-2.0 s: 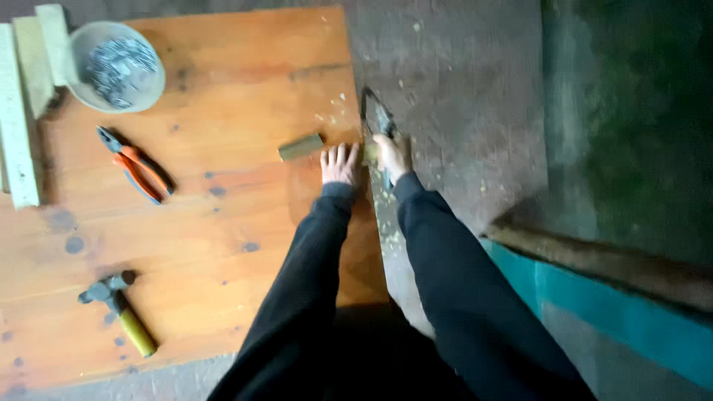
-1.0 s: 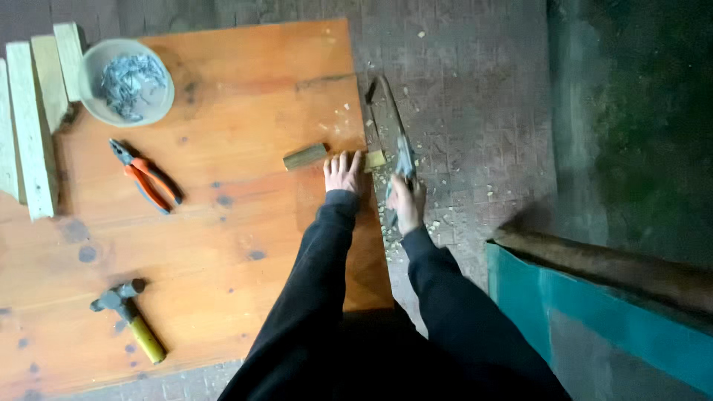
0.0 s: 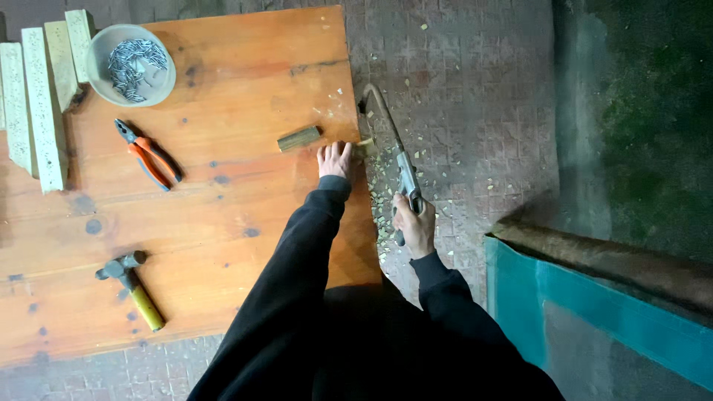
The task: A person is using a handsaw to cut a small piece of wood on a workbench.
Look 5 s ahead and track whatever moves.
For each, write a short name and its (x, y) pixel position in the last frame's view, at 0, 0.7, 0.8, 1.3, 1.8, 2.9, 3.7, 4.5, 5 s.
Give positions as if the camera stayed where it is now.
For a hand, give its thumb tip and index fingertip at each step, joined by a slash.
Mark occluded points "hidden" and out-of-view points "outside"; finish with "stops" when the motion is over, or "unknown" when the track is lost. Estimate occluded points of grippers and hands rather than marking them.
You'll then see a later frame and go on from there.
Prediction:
hacksaw with grey handle: (397, 155) (398, 152) (394, 139) (383, 153) (377, 124) (384, 139) (382, 129) (381, 121) (376, 123)
small light wood strip: (361, 145) (362, 153) (363, 153) (364, 152) (366, 152) (362, 160) (366, 154) (364, 145) (366, 146)
left hand: (359, 161)/(350, 146) (355, 163)/(352, 150) (349, 162)/(351, 151) (349, 163)/(354, 147) (351, 166)/(354, 149) (348, 168)/(360, 152) (352, 171)/(356, 151) (358, 154)/(359, 140) (354, 155)/(362, 138)
right hand: (395, 194)/(399, 215) (397, 187)/(399, 205) (393, 173)/(393, 193) (379, 199)/(383, 216) (373, 157)/(375, 173) (376, 180)/(377, 196) (382, 163)/(387, 177) (377, 161)/(381, 173) (371, 168)/(375, 184)

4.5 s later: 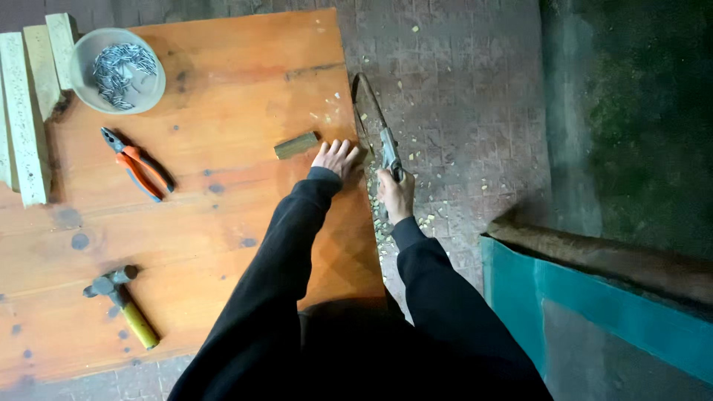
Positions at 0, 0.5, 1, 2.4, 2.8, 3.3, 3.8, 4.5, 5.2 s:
hacksaw with grey handle: (381, 131) (376, 133) (380, 136) (378, 122) (385, 166) (385, 165) (388, 169) (399, 173) (394, 152)
left hand: (356, 163)/(356, 149) (352, 164)/(359, 146) (351, 164)/(355, 146) (360, 170)/(357, 147) (356, 169)/(353, 146) (348, 162)/(353, 146) (342, 151)/(343, 145) (351, 166)/(352, 145) (352, 169)/(357, 149)
right hand: (378, 172)/(382, 184) (372, 179)/(376, 195) (378, 174)/(381, 186) (373, 157)/(376, 171) (380, 209)/(386, 234) (390, 211)/(394, 215) (391, 209)/(394, 230) (400, 218)/(401, 246) (394, 176)/(390, 186)

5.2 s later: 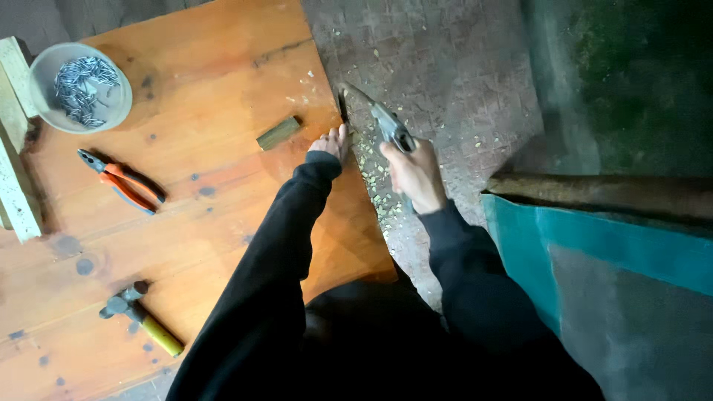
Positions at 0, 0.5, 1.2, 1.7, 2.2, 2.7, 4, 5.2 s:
hacksaw with grey handle: (379, 117) (377, 120) (358, 108) (375, 131) (363, 101) (379, 109) (390, 127) (353, 91)
small light wood strip: hidden (349, 139) (353, 144) (353, 143) (354, 143) (352, 143) (334, 126) (348, 128)
left hand: (342, 146)/(343, 123) (342, 150)/(336, 127) (345, 155)/(343, 140) (341, 153)/(343, 142) (344, 151)/(345, 140) (348, 155)/(343, 142) (332, 137)/(326, 125) (348, 142)/(337, 123)
right hand: (384, 141)/(380, 153) (387, 152)/(390, 169) (365, 145)/(367, 157) (380, 179)/(380, 194) (371, 136)/(371, 151) (388, 131)/(394, 146) (397, 170)/(409, 193) (352, 132)/(356, 144)

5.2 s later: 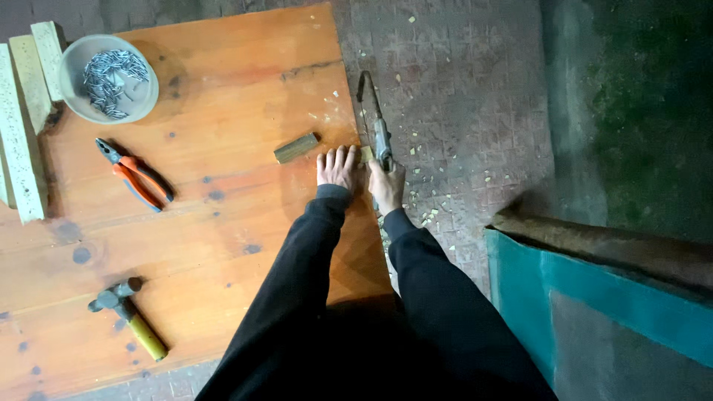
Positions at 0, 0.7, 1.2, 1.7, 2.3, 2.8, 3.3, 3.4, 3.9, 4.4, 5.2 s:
hacksaw with grey handle: (375, 121) (373, 124) (388, 181) (377, 145) (373, 130) (373, 132) (392, 178) (389, 165) (378, 156) (370, 124) (368, 123)
right hand: (369, 161)/(371, 173) (373, 156)/(374, 168) (386, 232)/(390, 258) (375, 194)/(377, 208) (373, 171)/(376, 184) (373, 176)/(374, 178) (392, 227)/(397, 250) (384, 207)/(390, 229) (376, 205)/(383, 224) (365, 149)/(373, 174) (399, 165)/(377, 171)

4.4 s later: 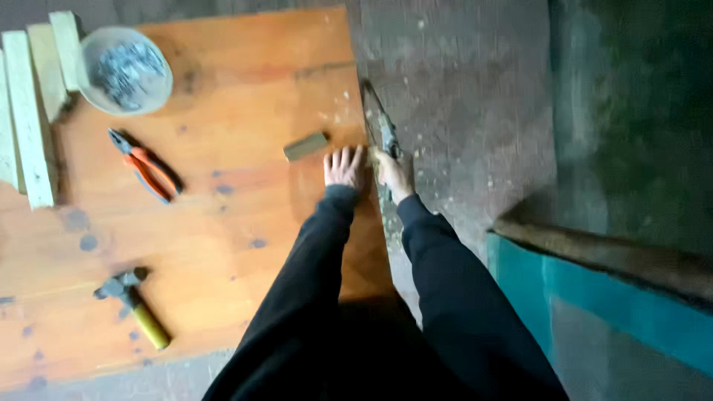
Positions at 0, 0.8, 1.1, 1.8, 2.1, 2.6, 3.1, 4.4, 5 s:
hacksaw with grey handle: (381, 123) (378, 122) (400, 168) (387, 146) (393, 144) (383, 119) (390, 137) (393, 149) (397, 159)
right hand: (375, 147)/(382, 172) (407, 164)/(385, 169) (395, 220)/(397, 240) (383, 198)/(386, 209) (389, 195)/(395, 207) (377, 153)/(380, 164) (388, 176)/(390, 189) (387, 194)/(393, 204) (394, 210)/(395, 224)

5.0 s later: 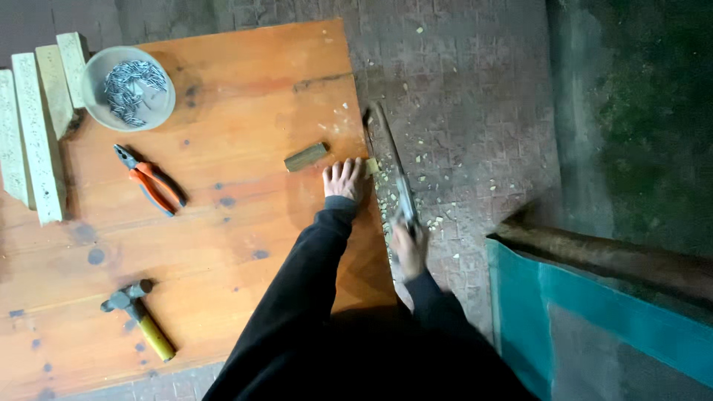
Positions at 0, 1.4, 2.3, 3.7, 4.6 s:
hacksaw with grey handle: (396, 170) (404, 211) (408, 199) (388, 152) (399, 184)
left hand: (367, 179)/(360, 159) (364, 176)/(360, 158) (358, 165)/(360, 153) (354, 162)/(355, 150) (351, 163)/(352, 155)
right hand: (393, 221)/(395, 235) (404, 275)/(409, 292) (427, 242)/(416, 273) (405, 179)/(393, 209) (421, 216)/(410, 250)

